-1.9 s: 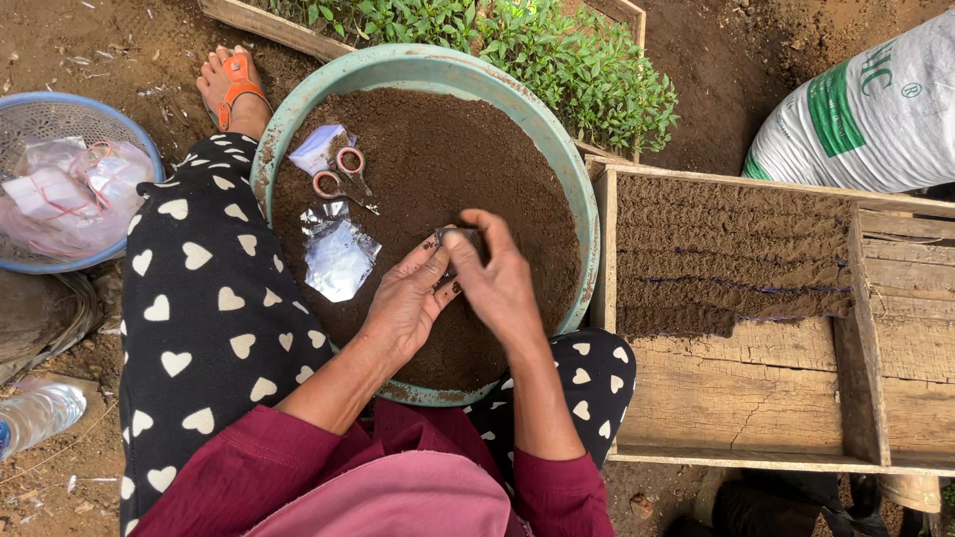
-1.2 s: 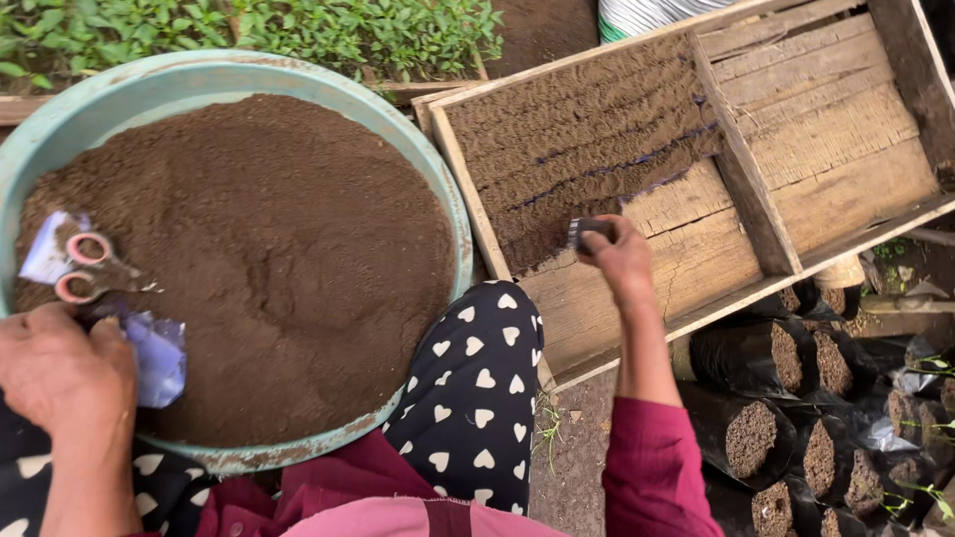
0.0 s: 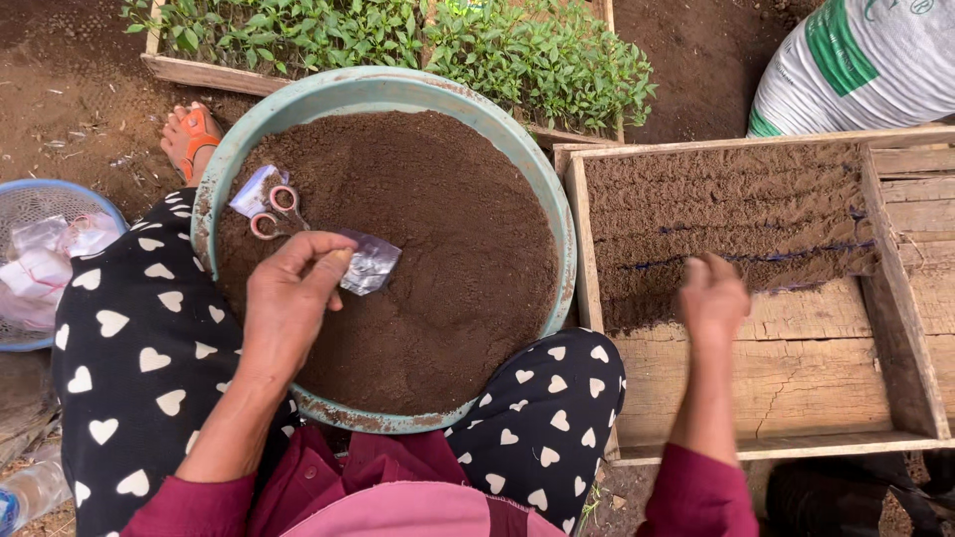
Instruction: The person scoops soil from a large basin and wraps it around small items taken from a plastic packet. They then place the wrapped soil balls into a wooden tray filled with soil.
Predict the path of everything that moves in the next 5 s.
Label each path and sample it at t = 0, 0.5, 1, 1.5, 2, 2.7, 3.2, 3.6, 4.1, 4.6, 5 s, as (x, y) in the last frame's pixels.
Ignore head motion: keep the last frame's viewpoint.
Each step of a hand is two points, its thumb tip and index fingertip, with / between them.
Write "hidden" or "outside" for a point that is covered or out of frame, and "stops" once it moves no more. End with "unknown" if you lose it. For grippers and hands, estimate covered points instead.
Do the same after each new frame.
small plastic seedling bag: (367, 261) (368, 295) (364, 283) (373, 283) (354, 270) (349, 282) (348, 277) (364, 261) (337, 278) (327, 255) (319, 253)
left hand: (341, 254)/(349, 243) (370, 275)/(380, 262) (392, 289)/(392, 283) (383, 277)/(393, 271) (371, 267)/(376, 265) (362, 271)/(367, 278) (364, 269)/(368, 242) (382, 275)/(392, 259) (360, 256)/(375, 242) (332, 240)/(345, 226) (326, 238)/(343, 228)
right hand: (690, 263)/(697, 262) (407, 284)/(398, 286) (395, 302)/(414, 315) (473, 239)/(487, 246) (450, 201)/(433, 215) (383, 177)/(380, 189) (394, 269)/(384, 254) (408, 238)/(394, 228) (381, 253)/(373, 229) (385, 267)/(389, 237) (384, 262)/(373, 245)

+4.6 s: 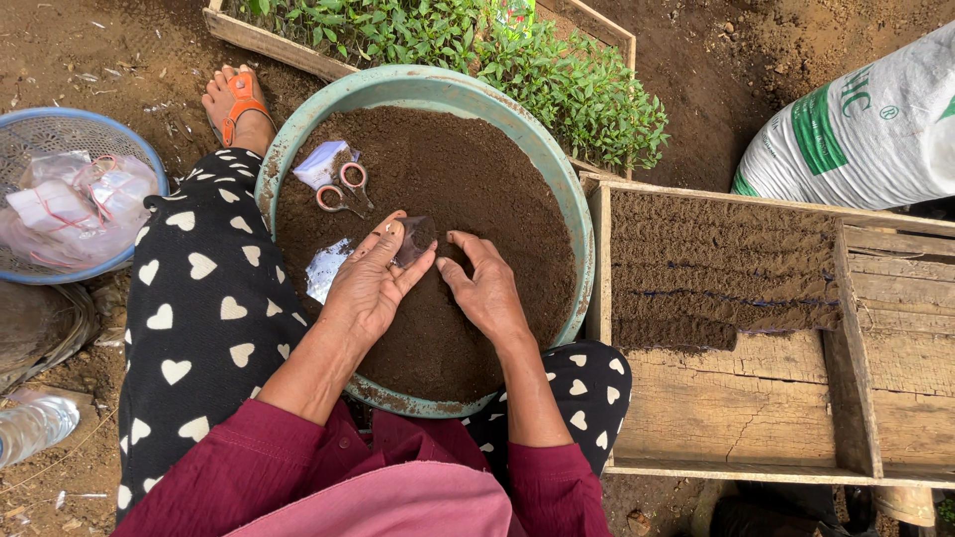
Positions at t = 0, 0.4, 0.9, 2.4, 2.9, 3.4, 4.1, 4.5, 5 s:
small plastic seedling bag: (415, 240) (407, 236) (417, 246) (739, 352) (731, 348) (734, 349) (740, 343) stops
small plastic seedling bag: hidden hidden hidden hidden hidden hidden (373, 248) (409, 257) (412, 266)
left hand: (398, 227)/(404, 215) (391, 224)/(402, 217) (402, 237)/(412, 233) unknown
right hand: (443, 260)/(447, 233) (445, 255)/(438, 238) (440, 238)/(429, 221) (731, 354)/(740, 348) (725, 351)/(729, 345) (736, 344)/(736, 344) (631, 296)/(627, 281) (472, 257)/(460, 242) (444, 240)/(436, 238)

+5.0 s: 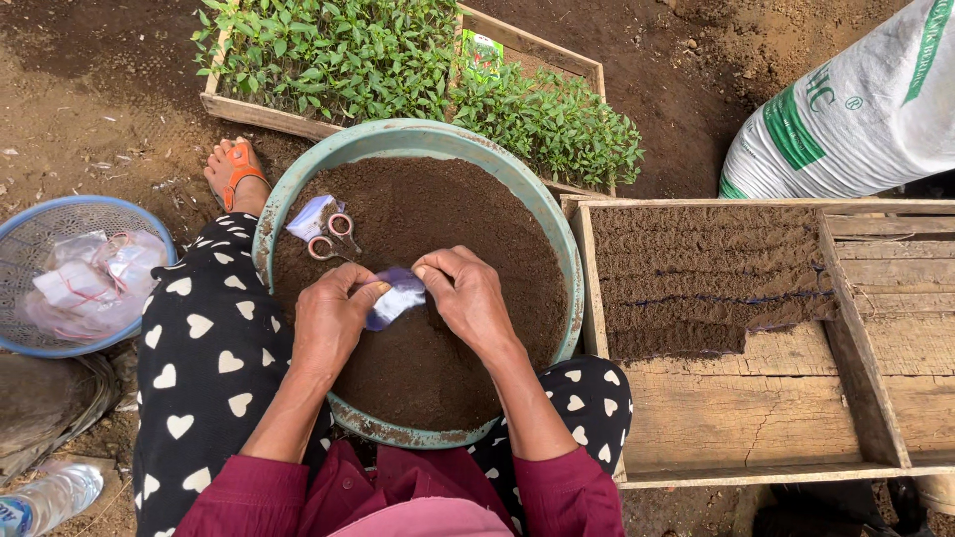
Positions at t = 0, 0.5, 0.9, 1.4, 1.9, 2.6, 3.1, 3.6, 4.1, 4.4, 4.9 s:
small plastic seedling bag: (395, 295) (416, 296) (413, 295) (425, 297) (409, 296) (432, 288) (426, 299) (419, 295) (407, 273) (401, 273) (403, 283)
left hand: (382, 283)/(375, 286) (413, 283)/(413, 280) (408, 282)/(410, 279) (418, 306)/(412, 302) (399, 295)/(410, 289) (422, 284)/(429, 284) (413, 293)/(411, 287) (409, 290)/(410, 272) (388, 270)/(391, 253) (388, 268)/(391, 252) (400, 279)/(403, 265)
right hand: (421, 267)/(414, 266) (447, 267)/(433, 272) (435, 296)/(427, 299) (424, 314)/(439, 322) (515, 288)/(520, 293) (481, 213)/(470, 216) (454, 203)/(448, 207) (433, 288)/(427, 278) (435, 280)/(433, 253) (435, 283)/(428, 268) (428, 272)/(417, 255)

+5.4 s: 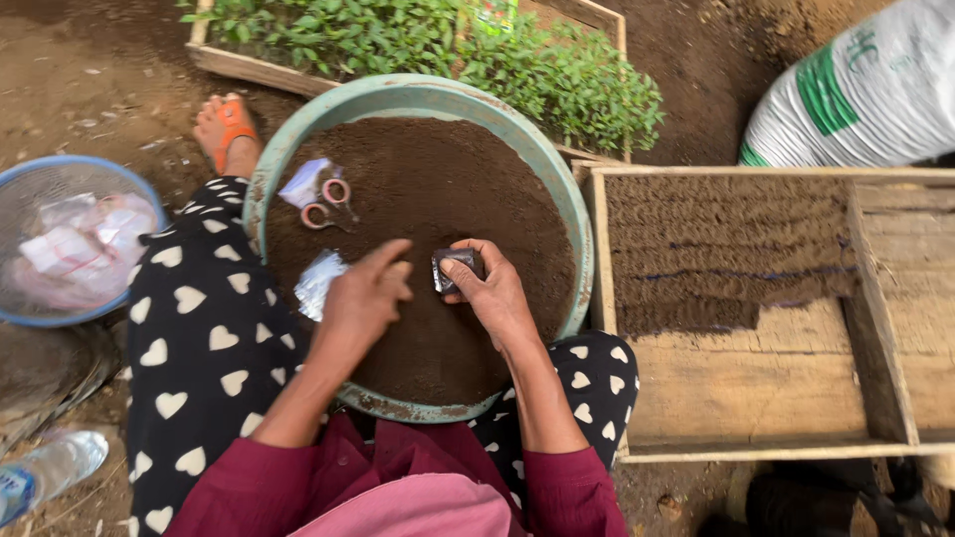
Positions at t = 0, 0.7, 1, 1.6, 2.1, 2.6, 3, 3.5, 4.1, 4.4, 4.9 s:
small plastic seedling bag: (457, 268) (778, 323) (759, 314) stops
small plastic seedling bag: hidden (326, 298) (326, 297) (404, 241) (419, 258) (430, 264) (411, 268) (422, 259) (414, 271) (412, 260) (399, 255)
left hand: (400, 267)/(403, 246) (307, 275)/(299, 267) (310, 261)/(308, 259) (387, 242)/(380, 227) (409, 255)/(400, 241) (417, 262)/(426, 262) (404, 263)/(412, 262) (409, 258)/(418, 254) (402, 263)/(404, 256) (405, 269)/(406, 250) (378, 245)/(385, 230)
right hand: (447, 263)/(455, 251) (776, 329)/(780, 321) (759, 324)/(766, 306) (639, 246)/(640, 237) (435, 261)/(428, 267) (419, 285)/(430, 288) (476, 237)/(485, 245) (480, 196)/(462, 204) (446, 175)/(439, 184) (425, 251)/(415, 238) (433, 244)/(422, 217)

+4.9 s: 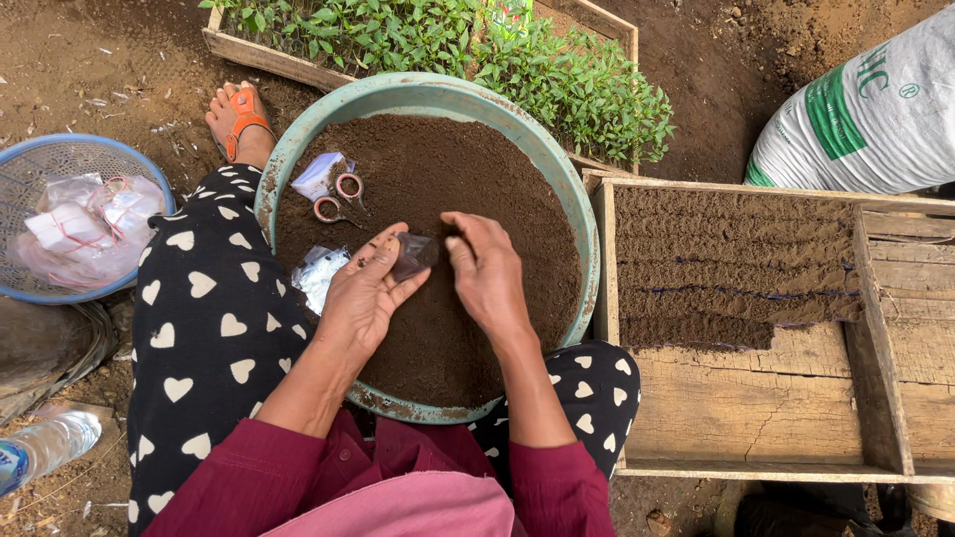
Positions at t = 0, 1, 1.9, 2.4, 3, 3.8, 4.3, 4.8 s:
small plastic seedling bag: (415, 255) (420, 257) (748, 341) (770, 340) stops
small plastic seedling bag: hidden hidden (307, 297) (343, 289) (397, 276) (458, 293) (462, 280) (466, 278)
left hand: (393, 244)/(400, 229) (406, 253)/(417, 243) (297, 284)/(291, 271) unknown
right hand: (449, 246)/(440, 218) (444, 250)/(434, 221) (740, 338)/(748, 331) (771, 342)/(769, 334) (587, 281)/(581, 266) (497, 284)/(489, 259) (467, 296)/(483, 308) (456, 295)/(467, 301)

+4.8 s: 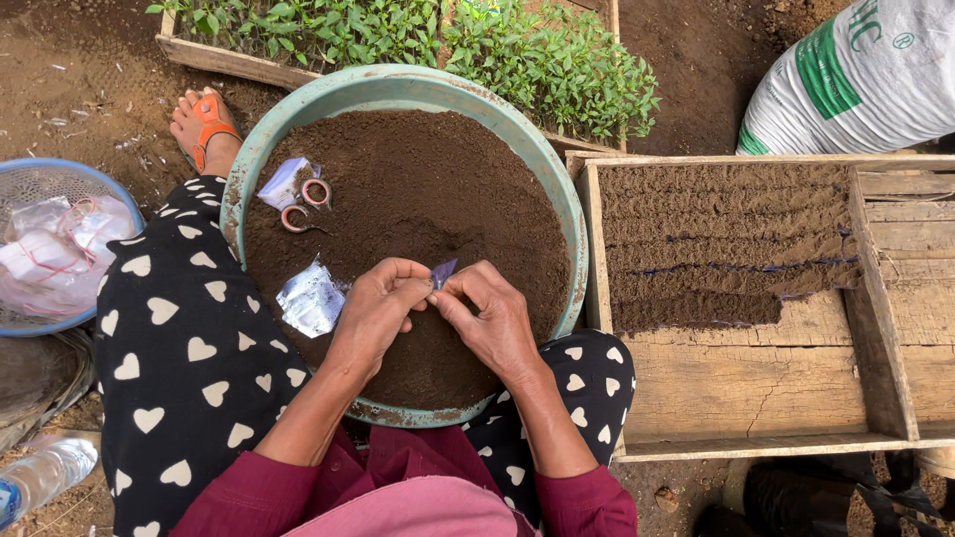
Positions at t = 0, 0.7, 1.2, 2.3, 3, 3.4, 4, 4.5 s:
small plastic seedling bag: (442, 276) (431, 273) (414, 257) (414, 283) (414, 271) (413, 284) (412, 279) (420, 254)
left hand: (427, 284)/(428, 279) (416, 270)/(424, 269) (397, 258)/(408, 256) (404, 270)/(407, 278) (402, 264)/(409, 264) (400, 274)/(400, 270) (396, 275)/(394, 258) (398, 256)/(402, 235)
right hand: (431, 295)/(442, 300) (456, 230)/(461, 234) (461, 175)/(450, 181) (454, 256)/(464, 261) (465, 219)/(454, 215) (448, 191)/(438, 195) (421, 254)/(414, 238) (435, 237)/(425, 226)

